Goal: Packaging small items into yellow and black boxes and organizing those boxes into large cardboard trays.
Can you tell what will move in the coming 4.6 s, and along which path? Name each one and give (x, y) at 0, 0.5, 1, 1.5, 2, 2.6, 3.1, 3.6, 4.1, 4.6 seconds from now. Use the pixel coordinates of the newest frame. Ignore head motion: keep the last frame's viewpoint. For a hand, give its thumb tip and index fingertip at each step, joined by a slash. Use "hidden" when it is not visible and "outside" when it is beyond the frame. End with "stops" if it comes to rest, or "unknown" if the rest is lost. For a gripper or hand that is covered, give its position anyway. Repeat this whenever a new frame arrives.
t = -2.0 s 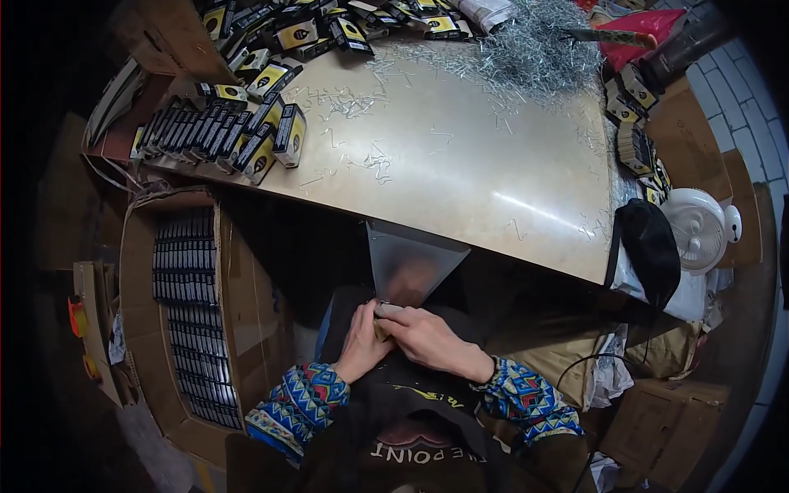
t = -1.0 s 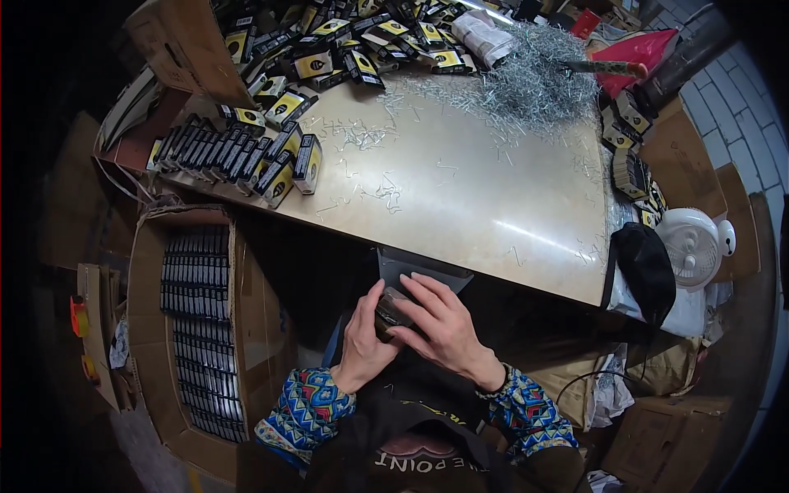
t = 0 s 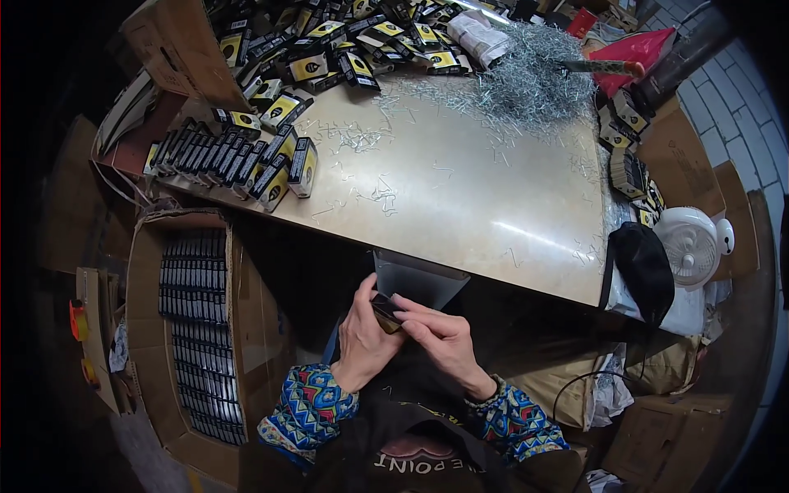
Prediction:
small yellow and black box: (387, 313) (395, 314) (402, 301) (317, 191) stops
small yellow and black box: (357, 69) (357, 69) (357, 69) (357, 69) (363, 49) (331, 293) (393, 347) (394, 350) (388, 347) (408, 312)
bunch of metal pins: hidden hidden (434, 91) (437, 98) (390, 118) (460, 210) (427, 242) (399, 320) hidden hidden
left hand: (410, 324)/(377, 284) (408, 323)/(388, 289) (414, 312)/(397, 274) (328, 108)/(348, 81) (362, 63)/(352, 51) (315, 272)/(327, 263) (394, 332)/(394, 326) (389, 339)/(389, 326) (394, 363)/(380, 329) (332, 242)/(296, 218)
right hand: (406, 327)/(399, 312) (407, 312)/(404, 298) (413, 301)/(412, 288) (399, 104)/(408, 88) (355, 155)/(348, 130) (458, 197)/(454, 173) (426, 210)/(432, 184) (442, 304)/(421, 285) (396, 371)/(382, 357) (444, 292)/(441, 284)

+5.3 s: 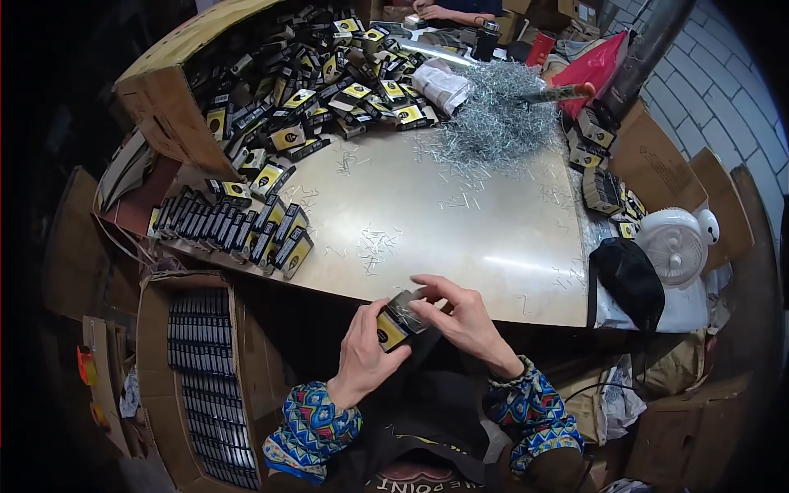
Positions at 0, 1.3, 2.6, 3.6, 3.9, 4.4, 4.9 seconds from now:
small yellow and black box: (397, 324) (382, 321) (400, 317) (392, 341) stops
left hand: (405, 344)/(385, 299) (400, 340)/(367, 292) (411, 350)/(375, 296) (403, 359)/(379, 312) (404, 354)/(379, 310) (400, 352)/(381, 323) (400, 354)/(383, 325)
right hand: (415, 301)/(411, 295) (411, 309)/(410, 284) (431, 301)/(426, 297) (412, 329)/(411, 322) (412, 337)/(409, 324) (401, 342)/(398, 329) (400, 342)/(398, 329)

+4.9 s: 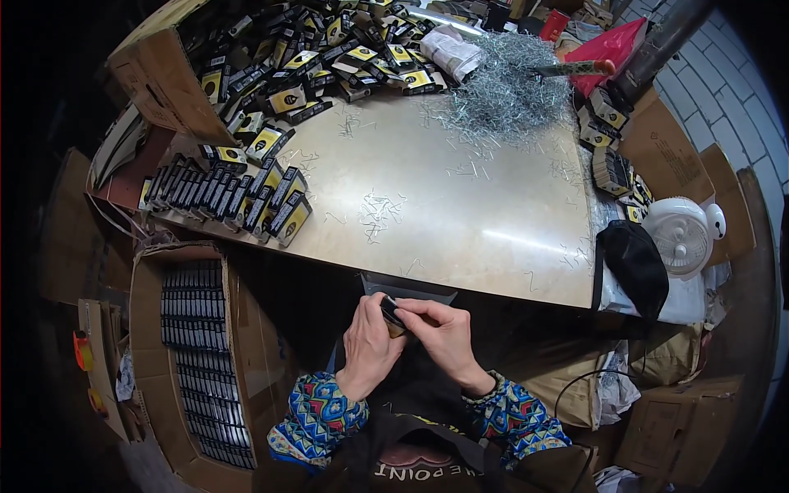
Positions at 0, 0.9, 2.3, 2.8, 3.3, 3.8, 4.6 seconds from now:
small yellow and black box: (393, 316) (322, 204) (309, 210) stops
small yellow and black box: hidden hidden (328, 299) (373, 359) (388, 369) (391, 365) (383, 334)
bunch of metal pins: (380, 212) (379, 217) (465, 213) (380, 210) (392, 328) hidden hidden
left hand: (401, 327)/(383, 297) (315, 181)/(299, 156) (329, 275)/(336, 265) (375, 347)/(374, 336) (386, 355)/(383, 342) (399, 375)/(377, 343) (401, 344)/(369, 305)
right hand: (402, 315)/(399, 301) (386, 206)/(381, 178) (474, 191)/(482, 176) (376, 214)/(384, 178) (415, 335)/(399, 314) outside (633, 466)/(619, 480)

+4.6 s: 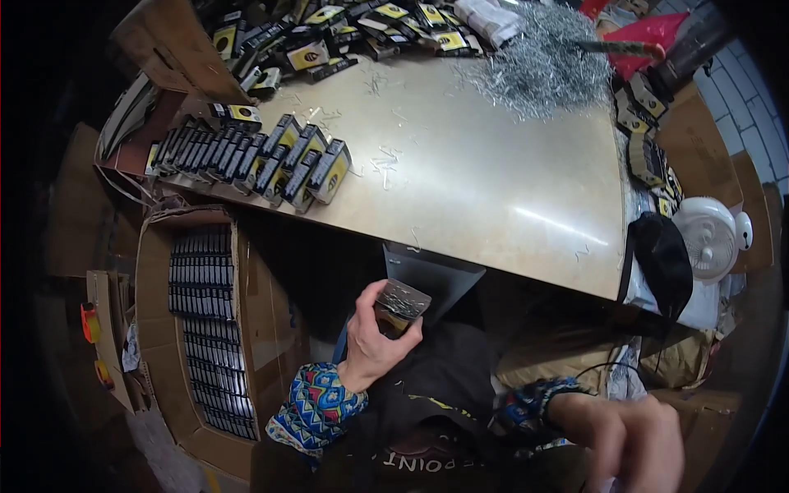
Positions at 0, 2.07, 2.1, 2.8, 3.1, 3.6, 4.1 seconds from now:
small yellow and black box: (329, 170) (329, 170) (329, 170) (329, 170) (329, 170) (329, 170) (313, 172)
small yellow and black box: (398, 311) (406, 291) (408, 293) (407, 294) (403, 291) (464, 220) (331, 192)
left hand: (416, 322)/(384, 280) (423, 308)/(392, 257) (423, 308)/(395, 259) (417, 301)/(400, 271) (411, 293)/(397, 273) (425, 282)/(397, 242) (344, 199)/(290, 184)
right hand: (646, 477)/(631, 490) (440, 301)/(443, 288) (437, 303)/(441, 288) (419, 294)/(419, 277) (413, 300)/(413, 289) (483, 228)/(480, 211) (373, 126)/(361, 116)

